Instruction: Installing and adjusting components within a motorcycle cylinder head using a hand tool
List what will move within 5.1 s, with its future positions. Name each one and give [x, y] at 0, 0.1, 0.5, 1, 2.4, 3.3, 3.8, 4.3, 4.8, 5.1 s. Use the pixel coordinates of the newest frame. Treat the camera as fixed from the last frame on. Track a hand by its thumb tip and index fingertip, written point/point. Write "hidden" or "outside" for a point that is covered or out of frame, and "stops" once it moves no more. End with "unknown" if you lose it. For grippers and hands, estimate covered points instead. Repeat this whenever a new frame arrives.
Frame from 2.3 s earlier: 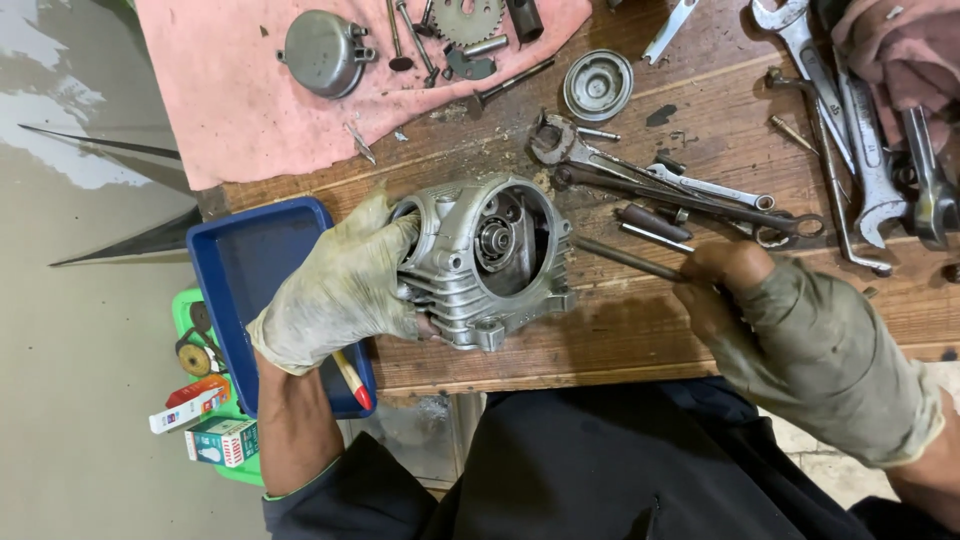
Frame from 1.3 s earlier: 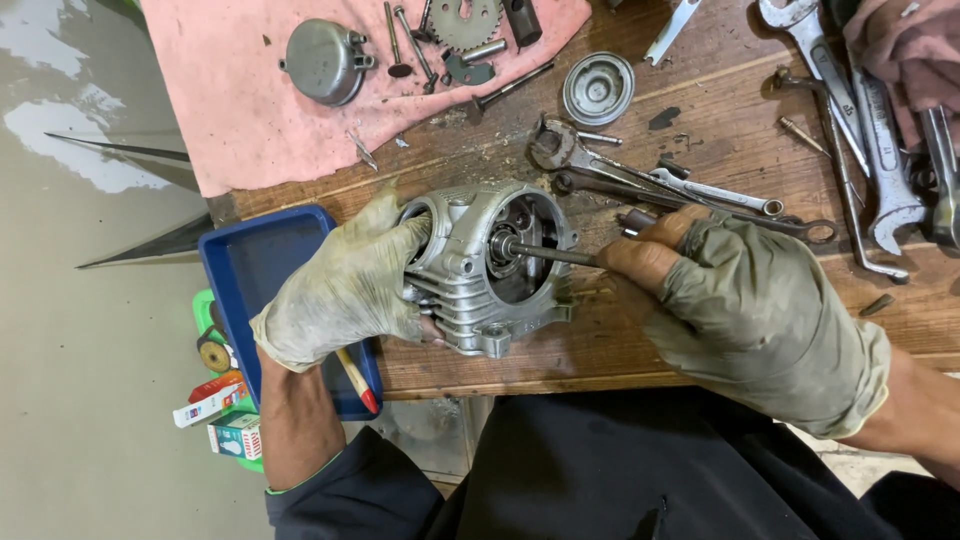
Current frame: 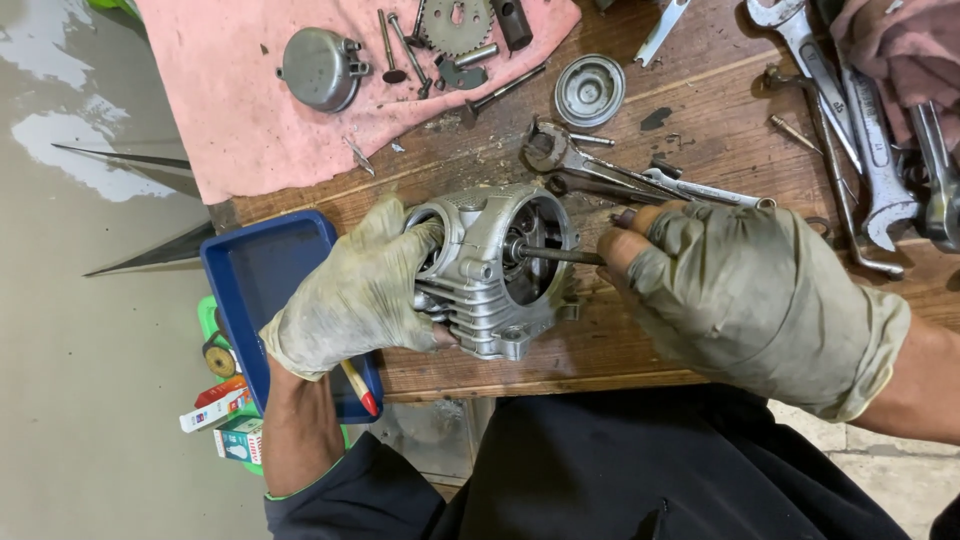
aluminum motorcycle cylinder head: [489, 270] [490, 270] [493, 273] [488, 271] [470, 268] [453, 270] [454, 272] [459, 268] stops
long steel bolt: [597, 260] [597, 265] [602, 263] [596, 268] [520, 263] [522, 265] [493, 266] [480, 257] [494, 256] [497, 258]
left hand: [476, 325]/[467, 220] [476, 318]/[465, 222] [477, 338]/[466, 225] [473, 334]/[465, 224] [466, 278]/[464, 205] [433, 277]/[424, 248] [443, 274]/[425, 243] [453, 270]/[420, 249] [453, 266]/[428, 242] [458, 266]/[434, 228]
right hand: [639, 265]/[649, 294] [630, 262]/[624, 258] [636, 254]/[664, 266] [648, 273]/[590, 244] [543, 294]/[522, 286] [577, 287]/[545, 256] [529, 252]/[508, 233] [519, 247]/[550, 251] [547, 269]/[534, 279] [561, 260]/[550, 310]

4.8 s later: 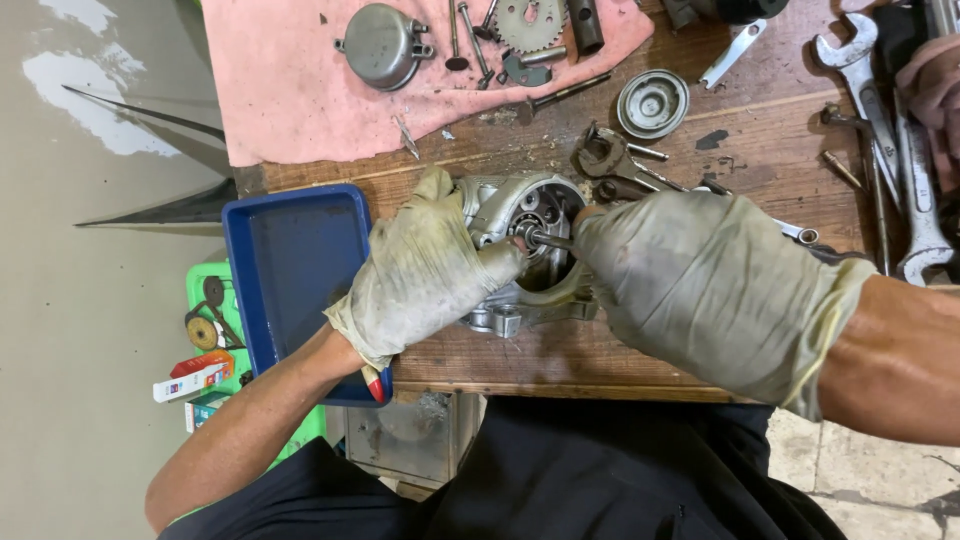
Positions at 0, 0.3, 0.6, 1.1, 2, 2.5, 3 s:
long steel bolt: [562, 243] [566, 245] [575, 247] [573, 245] [578, 250] [615, 198] [628, 192]
left hand: [515, 249]/[487, 224] [521, 249]/[494, 211] [523, 249]/[499, 215] [517, 249]/[502, 209] [528, 252]/[505, 212] [574, 191]/[515, 225] [602, 182]/[526, 200]
right hand: [615, 262]/[601, 271] [632, 255]/[617, 302] [628, 265]/[595, 270] [627, 261]/[584, 268] [626, 273]/[590, 263] [637, 198]/[662, 214] [659, 202]/[644, 194]

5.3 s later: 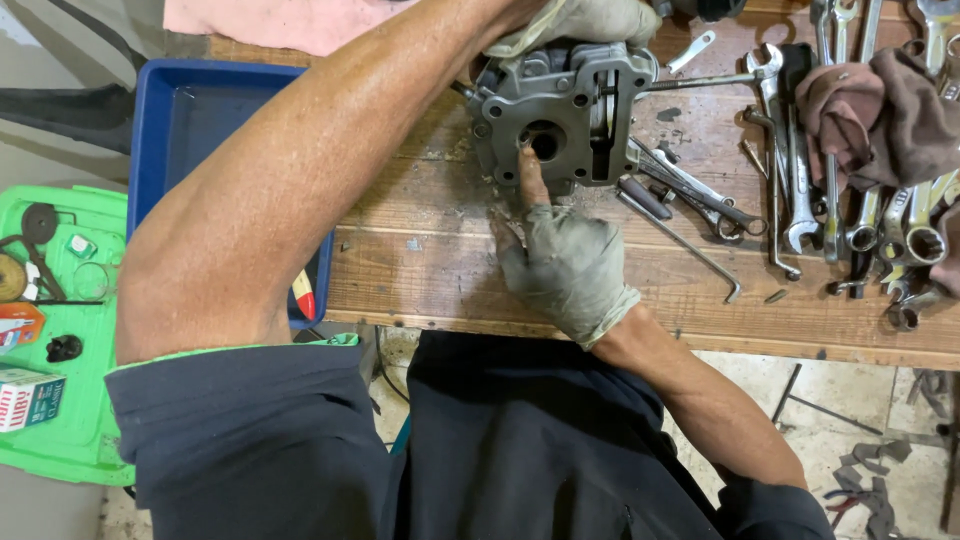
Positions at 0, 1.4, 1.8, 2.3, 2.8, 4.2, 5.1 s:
aluminum motorcycle cylinder head: [558, 117] hidden [532, 143] [486, 156] [485, 156] [482, 157] [487, 168]
long steel bolt: [696, 83] hidden [632, 188] [578, 189] [566, 193] [569, 194] [575, 204]
right hand: [504, 222]/[532, 146] [716, 100]/[750, 46] [650, 219]/[650, 204] [612, 220]/[621, 220] [596, 228]/[611, 225] [592, 232]/[613, 232] [591, 254]/[618, 233]

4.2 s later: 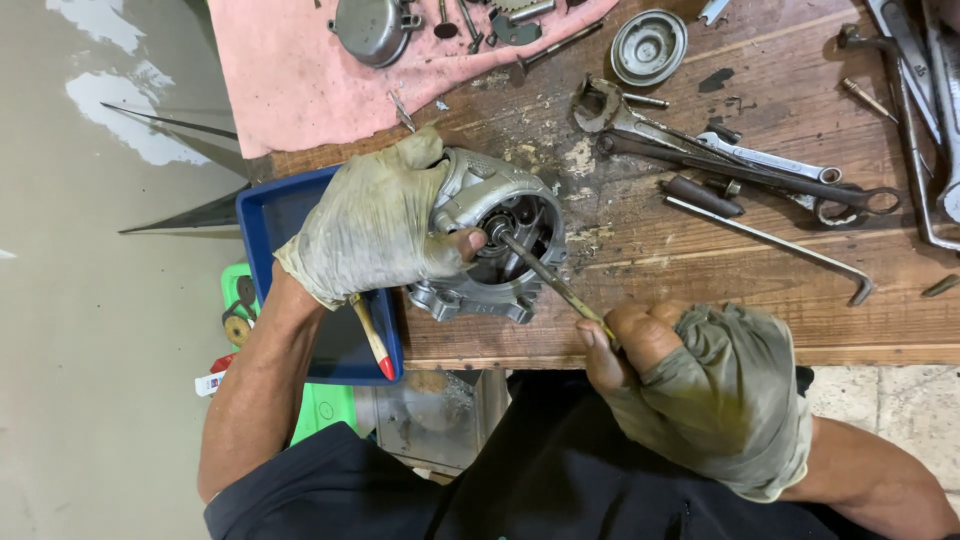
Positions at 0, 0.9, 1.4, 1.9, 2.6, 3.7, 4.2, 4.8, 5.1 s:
aluminum motorcycle cylinder head: [486, 235] [495, 243] [496, 248] [491, 252] [471, 251] [495, 273] [465, 288] [471, 285] [479, 272]
long steel bolt: [559, 288] [571, 294] [587, 284] [625, 257] [648, 258] [615, 317] [625, 305] [619, 290] [620, 264]
left hand: [473, 240]/[431, 213] [473, 257]/[451, 208] [492, 285]/[456, 222] [445, 269]/[465, 217] [422, 257]/[431, 224] [452, 300]/[441, 308] [444, 302]/[443, 317] [460, 284]/[439, 322] [451, 258]/[445, 298]
right hand: [590, 329]/[620, 321] [600, 345]/[625, 321] [628, 318]/[640, 314] [685, 272]/[684, 265] [697, 271]/[694, 266] [662, 336]/[662, 328] [672, 323]/[672, 312] [666, 304]/[665, 296] [672, 271]/[662, 275]

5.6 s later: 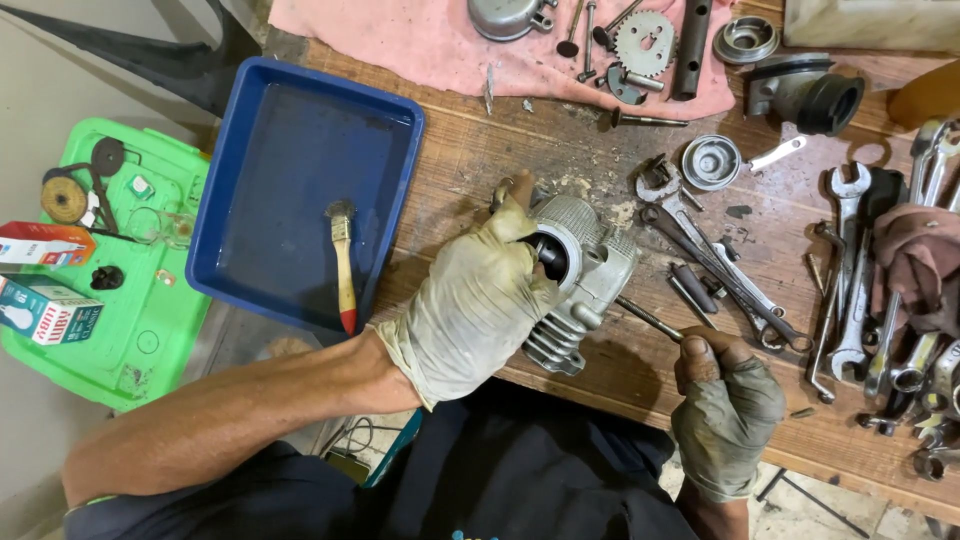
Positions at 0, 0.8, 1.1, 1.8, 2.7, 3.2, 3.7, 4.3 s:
aluminum motorcycle cylinder head: [569, 280] [588, 279] [581, 279] [573, 253] [582, 268] [571, 272] [567, 268] [559, 267]
long steel bolt: [650, 318] [673, 347] [679, 347] [658, 304] [696, 316] [685, 320] [666, 321] [659, 321]
left hand: [550, 280]/[521, 290] [572, 263]/[526, 282] [580, 251]/[540, 279] [525, 228]/[519, 238] [554, 274]/[511, 233] [490, 236]/[489, 233] [487, 232]/[494, 239] [488, 223]/[492, 227]
right hand: [695, 339]/[683, 339] [722, 285]/[677, 254] [635, 289]/[617, 234] [619, 348]/[658, 231] [608, 318]/[655, 233] [607, 325]/[660, 239] [604, 320]/[658, 233] [613, 321]/[663, 231]

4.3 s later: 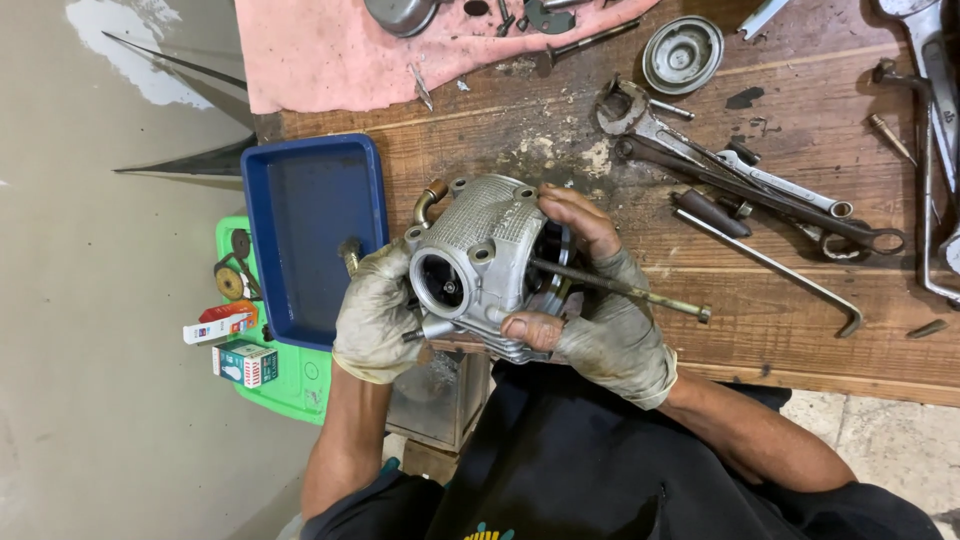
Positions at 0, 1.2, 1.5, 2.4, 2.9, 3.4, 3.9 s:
left hand: [428, 236]/[442, 235] [432, 311]/[411, 279] [464, 272]/[433, 287] [428, 290]/[427, 314] [421, 278]/[405, 207] [426, 281]/[433, 235] [423, 289]/[420, 329]
right hand: [512, 321]/[549, 206] [532, 273]/[543, 248] [532, 281]/[544, 256] [543, 283]/[547, 280] [548, 272]/[550, 280] [566, 253]/[577, 268] [562, 258]/[572, 298]

